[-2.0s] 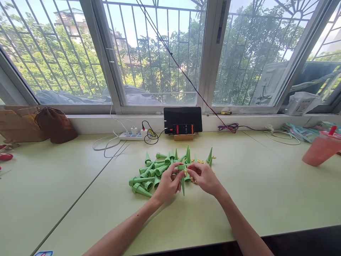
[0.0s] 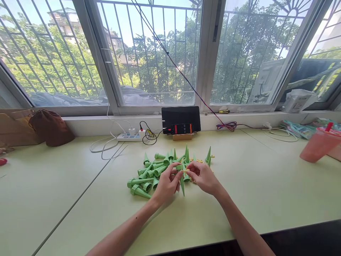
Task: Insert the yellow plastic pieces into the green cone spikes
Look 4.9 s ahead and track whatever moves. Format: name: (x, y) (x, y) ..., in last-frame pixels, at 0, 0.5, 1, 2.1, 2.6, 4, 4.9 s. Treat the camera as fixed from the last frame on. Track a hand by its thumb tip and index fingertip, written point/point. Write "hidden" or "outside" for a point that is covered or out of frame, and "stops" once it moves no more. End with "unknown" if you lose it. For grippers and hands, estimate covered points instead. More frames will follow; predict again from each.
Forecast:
right hand: (186, 171)/(187, 174) (186, 171)/(188, 175) (187, 171)/(188, 175) (187, 170)/(190, 176) (186, 170)/(188, 174) (188, 167)/(188, 172) (188, 168)/(193, 178)

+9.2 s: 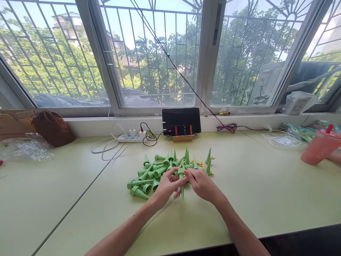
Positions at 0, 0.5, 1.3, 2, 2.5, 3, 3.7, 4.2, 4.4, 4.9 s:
green cone spike: (182, 182) (183, 183) (182, 182) (182, 181) (175, 177) (180, 176) (192, 165) (219, 155) (216, 157) (216, 158)
left hand: (187, 177)/(184, 174) (189, 179)/(185, 174) (188, 179)/(184, 173) (190, 181)/(185, 170) (178, 166)/(175, 170) (179, 166)/(179, 173) (183, 172)/(184, 182) (185, 174)/(187, 185) stops
right hand: (185, 171)/(192, 182) (187, 171)/(194, 182) (186, 171)/(193, 182) (187, 170)/(195, 181) (183, 185)/(176, 178) (183, 179)/(175, 180) (196, 163)/(194, 163) (222, 151)/(220, 154) (220, 151)/(219, 156) (218, 152)/(217, 158)

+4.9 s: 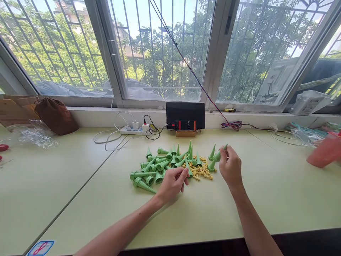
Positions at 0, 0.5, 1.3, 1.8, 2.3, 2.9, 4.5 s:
green cone spike: (220, 154) (222, 155) (216, 152) (221, 144) (218, 140) (216, 145) (214, 145)
left hand: (188, 169)/(189, 180) (189, 170)/(189, 181) (190, 170)/(190, 181) (191, 171)/(190, 183) (191, 172)/(190, 185) (191, 172)/(190, 184) (193, 177)/(190, 186)
right hand: (222, 148)/(221, 154) (226, 148)/(224, 154) (222, 147)/(219, 153) (227, 138)/(225, 145) (218, 130)/(221, 140) (215, 138)/(218, 146) unknown

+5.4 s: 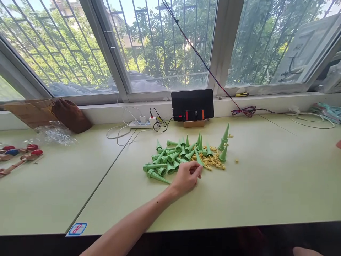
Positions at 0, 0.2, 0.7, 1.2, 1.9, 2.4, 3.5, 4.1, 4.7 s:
green cone spike: (223, 154) (223, 154) hidden hidden (222, 155) (212, 158) (195, 155) stops
small yellow plastic piece: hidden hidden hidden hidden hidden hidden hidden (211, 158) (207, 151)
left hand: (204, 167)/(202, 177) (205, 168)/(202, 178) (203, 165)/(199, 175) (201, 164)/(198, 174) (201, 165)/(199, 175) (202, 165)/(201, 170) (202, 162)/(198, 160) stops

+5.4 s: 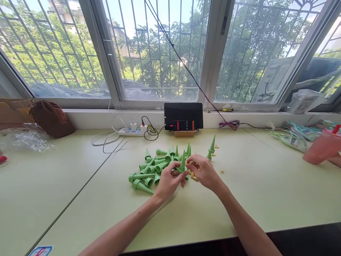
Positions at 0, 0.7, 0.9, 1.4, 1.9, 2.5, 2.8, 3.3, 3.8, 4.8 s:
right hand: (188, 164)/(187, 168) (187, 166)/(184, 166) (187, 165)/(185, 168) (189, 164)/(187, 169) (190, 163)/(189, 170) (190, 161)/(191, 169) (187, 162)/(188, 166) (190, 162)/(193, 170) (189, 162)/(189, 166) (190, 161)/(197, 170)

